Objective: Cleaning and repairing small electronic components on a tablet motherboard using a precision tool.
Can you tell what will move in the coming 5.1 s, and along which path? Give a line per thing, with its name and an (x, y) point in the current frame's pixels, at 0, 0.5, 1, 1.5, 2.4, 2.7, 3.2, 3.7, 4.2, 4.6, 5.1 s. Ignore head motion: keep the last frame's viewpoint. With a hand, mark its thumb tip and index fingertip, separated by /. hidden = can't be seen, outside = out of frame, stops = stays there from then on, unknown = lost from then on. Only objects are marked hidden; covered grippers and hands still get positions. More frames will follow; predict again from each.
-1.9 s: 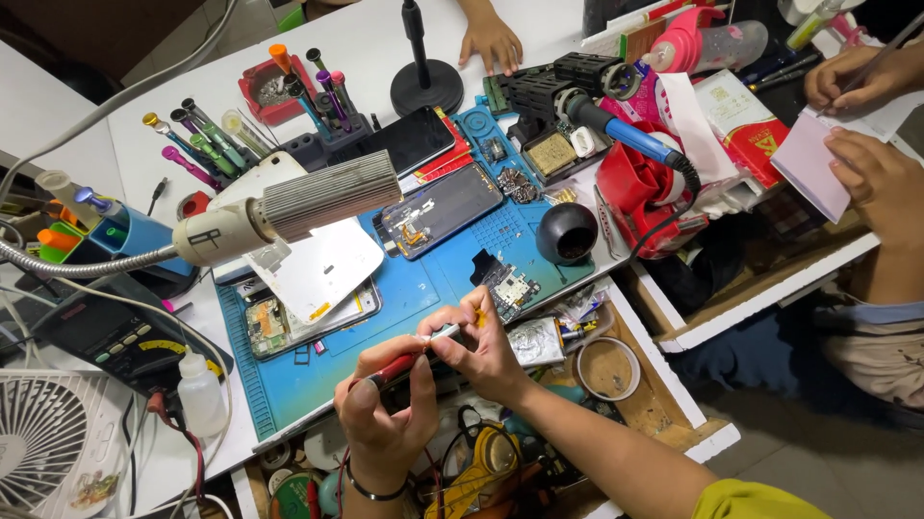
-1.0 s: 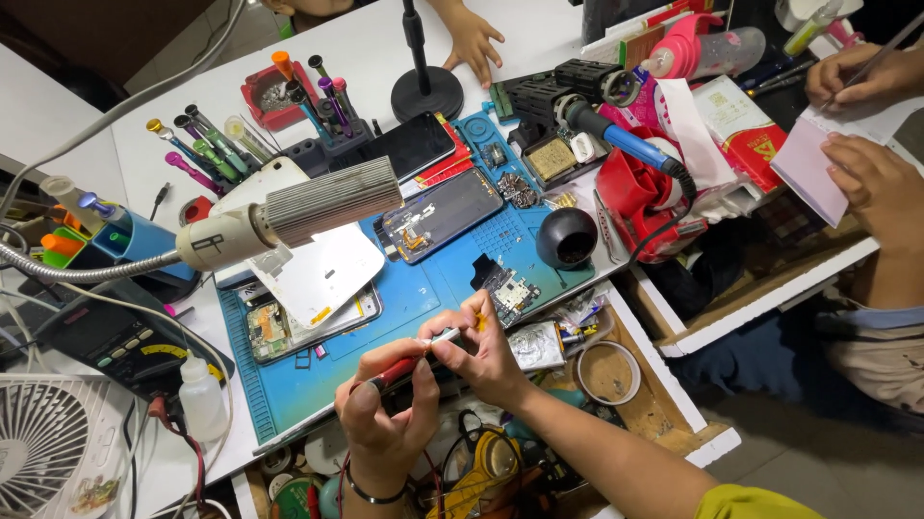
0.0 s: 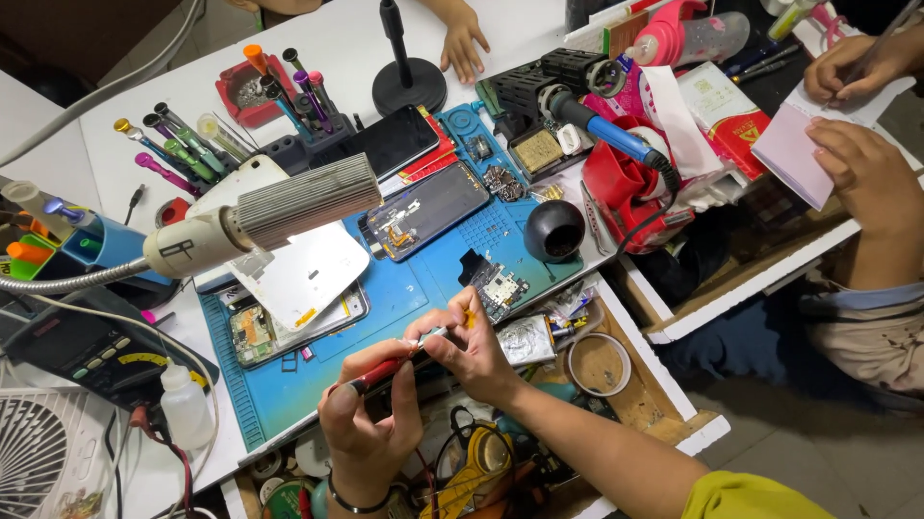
red-handled precision tool: (377, 375) (370, 374) (346, 377) (340, 377) (360, 379) (373, 372) (382, 378) (390, 383) (392, 384) (530, 364) (457, 368)
left hand: (409, 372)/(354, 382) (404, 373)/(348, 380) (383, 365)/(306, 391) (382, 364)/(300, 390) (395, 372)/(325, 395) (404, 371)/(346, 394) (410, 371)/(366, 385) (412, 370)/(376, 393) (413, 371)/(378, 395) (533, 401)/(570, 374) (494, 371)/(493, 347)

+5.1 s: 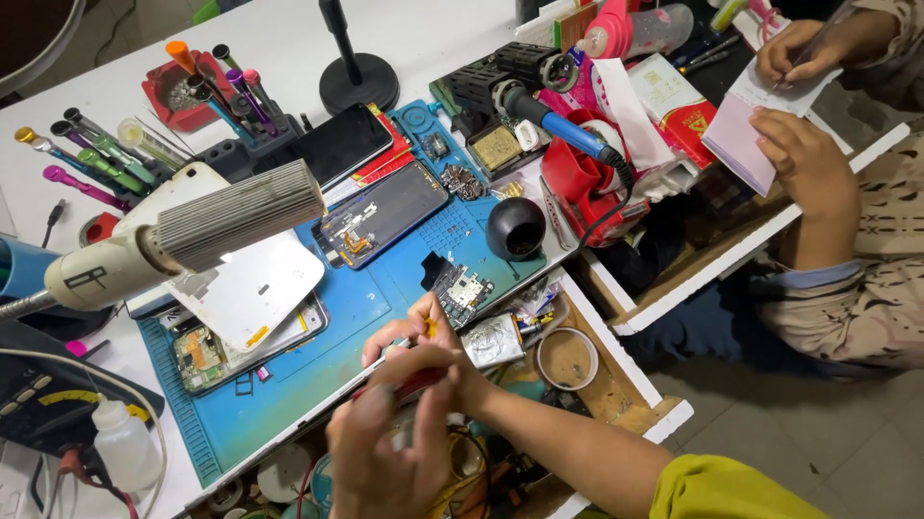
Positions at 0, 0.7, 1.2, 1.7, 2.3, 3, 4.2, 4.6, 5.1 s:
red-handled precision tool: (410, 386) (310, 419) (315, 415) (310, 417) (317, 487) (321, 473) (334, 464) (333, 453) (345, 446)
small yellow tool: (432, 329) (427, 327) (428, 328) (428, 327) (423, 342) stops
left hand: (449, 386)/(448, 360) (348, 401)/(264, 444) (352, 399)/(282, 445) (350, 400)/(273, 448) (354, 432)/outside (364, 420)/outside (369, 413)/(306, 498) (363, 412)/(318, 479) (370, 409)/(330, 478)

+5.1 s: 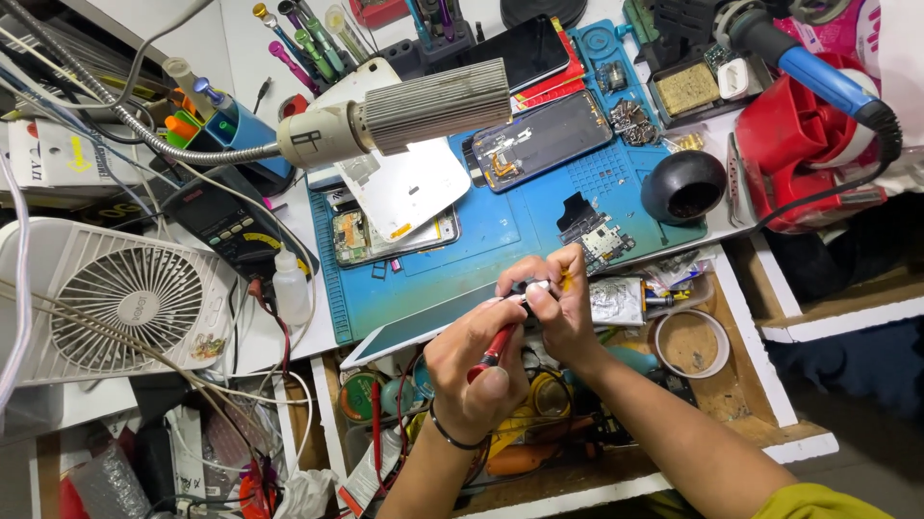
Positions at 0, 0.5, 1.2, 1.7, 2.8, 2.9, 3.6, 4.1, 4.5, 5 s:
white tablet: (442, 319) (443, 320) (442, 319) (442, 319) (450, 326) (447, 325) (451, 319) (434, 302) (443, 302) (435, 311)
red-handled precision tool: (497, 346) (497, 345) (496, 345) (494, 345) (288, 420) (288, 399) (300, 393) (280, 314) (304, 361) (450, 324)
small yellow tool: (566, 281) (568, 281) (567, 280) (566, 280) (571, 310) (571, 313) (571, 301) (561, 267) (562, 272) (566, 282)
left hand: (514, 323)/(497, 367) (510, 324)/(496, 368) (509, 323)/(500, 360) (510, 324)/(502, 355) (311, 405)/(251, 432) (304, 386)/(222, 448) (316, 380)/(237, 421) (307, 300)/(210, 332) (341, 330)/(235, 405) (483, 317)/(415, 338)
right hand: (531, 288)/(552, 280) (531, 287)/(552, 281) (532, 287)/(553, 281) (531, 288)/(552, 281) (540, 313)/(559, 311) (549, 321)/(565, 311) (560, 312)/(568, 302) (536, 276)/(551, 264) (532, 265)/(548, 271) (541, 280)/(550, 283)

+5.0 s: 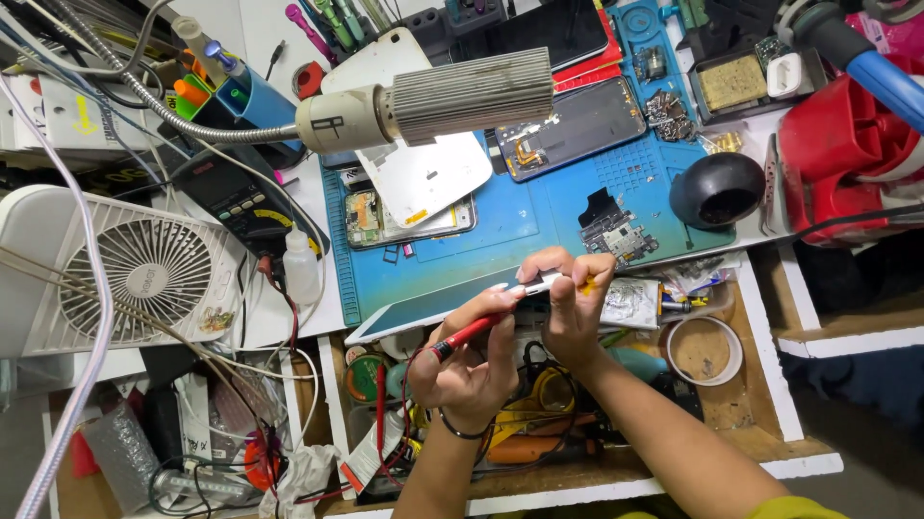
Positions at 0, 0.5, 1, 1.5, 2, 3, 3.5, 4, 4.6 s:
white tablet: (450, 306) (452, 300) (454, 298) (457, 301) (457, 300) (455, 288) (456, 286) (452, 294) (449, 297)
red-handled precision tool: (471, 329) (486, 327) (517, 355) (540, 339) (531, 334) (479, 328) (482, 321) (513, 305) (513, 287)
small yellow tool: (589, 285) (590, 284) (591, 282) (591, 282) (585, 269) (569, 242) stops
left hand: (503, 321)/(436, 346) (512, 320)/(459, 341) (519, 398)/(539, 318) (557, 372)/(554, 311) (548, 367)/(550, 302) (512, 304)/(454, 343) (514, 300)/(454, 335) (528, 290)/(527, 291) (526, 290)/(532, 282)
right hand: (565, 283)/(571, 283) (566, 283)/(573, 281) (567, 281)/(577, 280) (572, 286)/(577, 280) (568, 290)/(571, 270) (554, 273)/(559, 251) (553, 273)/(558, 252) (554, 273)/(558, 250) (584, 252)/(562, 247)

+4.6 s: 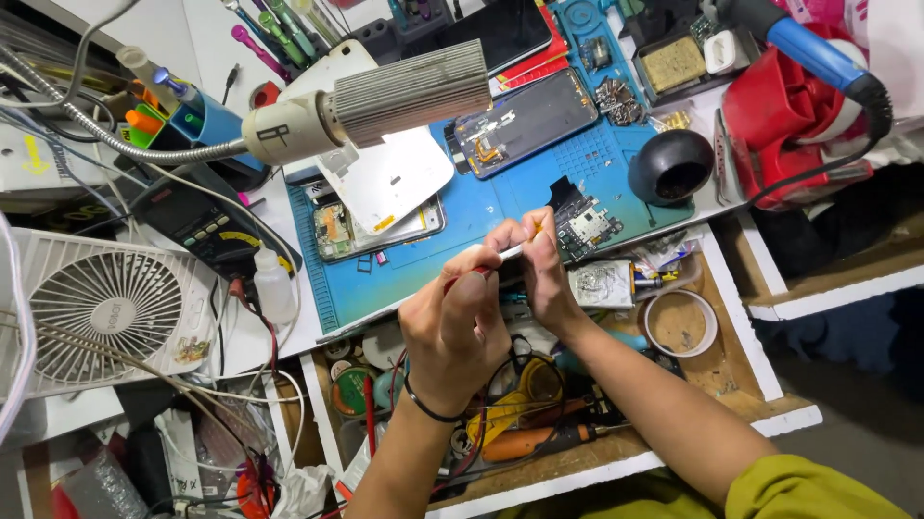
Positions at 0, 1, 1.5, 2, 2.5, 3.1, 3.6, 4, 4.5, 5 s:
right hand: (547, 236)/(528, 235) (523, 251)/(528, 238) stops

